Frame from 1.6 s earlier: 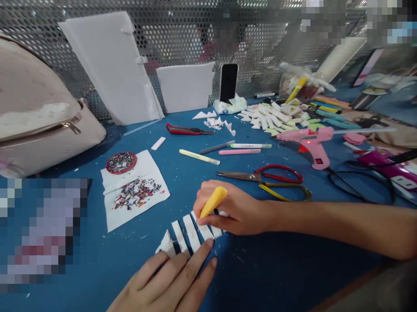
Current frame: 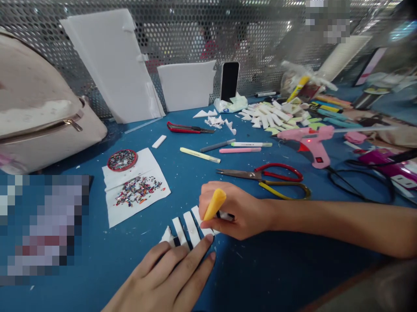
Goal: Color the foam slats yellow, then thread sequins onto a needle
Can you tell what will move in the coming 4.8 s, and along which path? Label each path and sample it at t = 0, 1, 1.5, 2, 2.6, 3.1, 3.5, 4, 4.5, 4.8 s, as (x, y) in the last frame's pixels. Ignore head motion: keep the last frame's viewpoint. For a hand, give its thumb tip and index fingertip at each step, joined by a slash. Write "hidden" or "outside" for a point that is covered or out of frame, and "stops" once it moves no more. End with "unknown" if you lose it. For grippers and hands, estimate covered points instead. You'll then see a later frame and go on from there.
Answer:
yellow highlighter marker: (213, 206) (223, 179) (222, 176) (219, 191) (221, 199) (221, 197) (222, 196) (221, 192) (223, 200) (224, 201)
white slatted foam fish: (192, 230) (201, 224) (198, 224) (198, 222) (196, 222) (196, 222) (196, 222) (194, 223) stops
left hand: (197, 283)/(214, 258) (209, 296)/(214, 250) (208, 293)/(211, 250) (226, 288)/(225, 247) (217, 284)/(217, 248) (219, 283)/(219, 250) (219, 285)/(220, 253) (220, 288)/(223, 255) (219, 285)/(222, 253) (219, 285)/(222, 251)
right hand: (200, 227)/(210, 225) (206, 203)/(211, 211) (204, 197)/(207, 201) (208, 208)/(211, 209) (207, 216)/(215, 216) (210, 216)/(212, 216) (210, 215)/(212, 216) (210, 209)/(212, 210) (210, 216)/(213, 216) (209, 218)/(212, 218)

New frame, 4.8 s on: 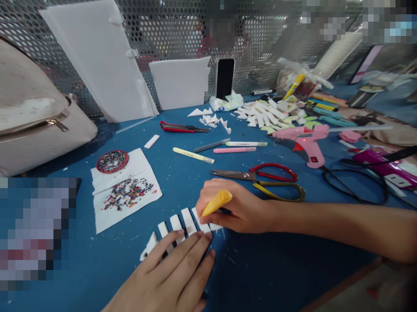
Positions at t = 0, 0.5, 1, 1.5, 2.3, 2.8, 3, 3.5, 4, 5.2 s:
yellow highlighter marker: (215, 205) (216, 205) (218, 209) (216, 208) (218, 197) (213, 188) (214, 183) (215, 206) (213, 214) (212, 202)
right hand: (199, 224)/(203, 222) (199, 223)/(204, 223) (201, 226)/(202, 226) (198, 224)/(203, 225) (201, 221)/(204, 222) (197, 211)/(200, 212) (198, 206)/(202, 211) (199, 225)/(203, 224) (198, 228)/(204, 228) (198, 223)/(204, 220)

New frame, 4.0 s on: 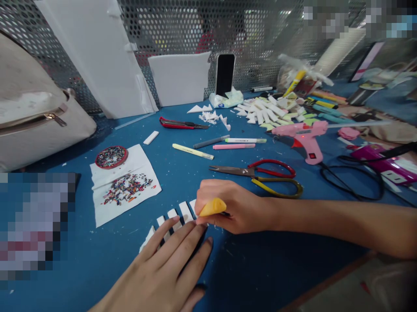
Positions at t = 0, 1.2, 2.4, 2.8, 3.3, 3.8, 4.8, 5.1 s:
yellow highlighter marker: (212, 208) (210, 196) (227, 191) (230, 192) (244, 214) (247, 213) (252, 188) (257, 191)
white slatted foam fish: (181, 221) (181, 221) (182, 220) (181, 220) (181, 220) (181, 220) (194, 228) (193, 232)
left hand: (210, 284)/(212, 244) (208, 289)/(211, 244) (207, 284)/(212, 243) (205, 283)/(212, 243) (207, 281)/(212, 241) (209, 284)/(212, 243) (193, 231)/(203, 225) (214, 222)/(214, 223)
right hand: (196, 221)/(203, 221) (197, 216)/(202, 214) (202, 205)/(200, 211) (201, 205)/(202, 212) (207, 217)/(218, 218) (209, 212)/(219, 216) (211, 198)/(214, 205) (230, 191)/(226, 208)

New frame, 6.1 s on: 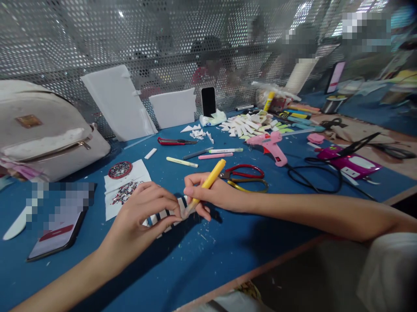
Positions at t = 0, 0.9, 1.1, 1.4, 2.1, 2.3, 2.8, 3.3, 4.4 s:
yellow highlighter marker: (208, 185) (199, 172) (198, 176) (198, 184) (198, 184) (199, 180) (195, 181) (193, 185) (192, 193)
left hand: (180, 213)/(181, 218) (191, 260)/(192, 259) (194, 265)/(197, 235) (194, 266)/(197, 222) (194, 258)/(197, 221) (195, 258)/(197, 222) (194, 258)/(196, 223) (193, 254)/(196, 221) (193, 254)/(197, 221)
right hand: (180, 192)/(192, 200) (181, 185)/(181, 186) (181, 191)/(188, 195) (182, 195)/(187, 199) (183, 193)/(187, 199) (183, 191)/(187, 198) (183, 195)/(186, 200) (181, 197)/(186, 201) (182, 201)/(188, 205)

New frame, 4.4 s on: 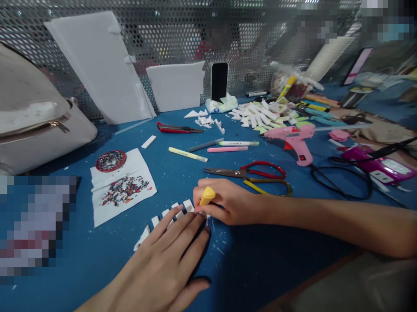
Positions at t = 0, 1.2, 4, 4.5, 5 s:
yellow highlighter marker: (207, 198) (207, 190) (229, 175) (217, 187) (206, 199)
right hand: (194, 208)/(200, 212) (195, 205)/(200, 211) (204, 191)/(205, 197) (200, 199)/(203, 204) (194, 204)/(200, 209)

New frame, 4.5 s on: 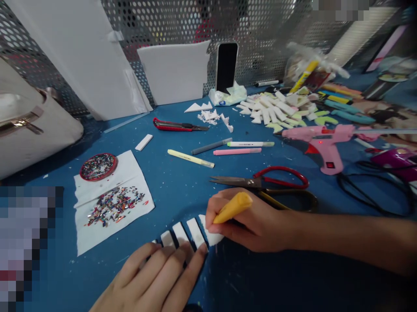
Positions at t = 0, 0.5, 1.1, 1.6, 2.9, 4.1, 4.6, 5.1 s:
yellow highlighter marker: (231, 210) (216, 225) (229, 188) (231, 219) (233, 232) (238, 242) (249, 247) (257, 248)
white slatted foam fish: (180, 241) (180, 240) (181, 240) (182, 241) (181, 242) (175, 278) (183, 281) (185, 300)
left hand: (190, 292)/(203, 253) (186, 285)/(199, 253) (203, 306)/(199, 250) (201, 306)/(202, 253) (194, 293)/(204, 252) (133, 294)/(142, 267) outside/(156, 283) (137, 293)/(148, 262)
right hand: (209, 228)/(212, 231) (201, 237)/(208, 236) (211, 214)/(216, 221) (206, 239)/(203, 240) (206, 259)/(202, 250) (215, 261)/(204, 233) (225, 268)/(213, 238) (230, 268)/(219, 245)

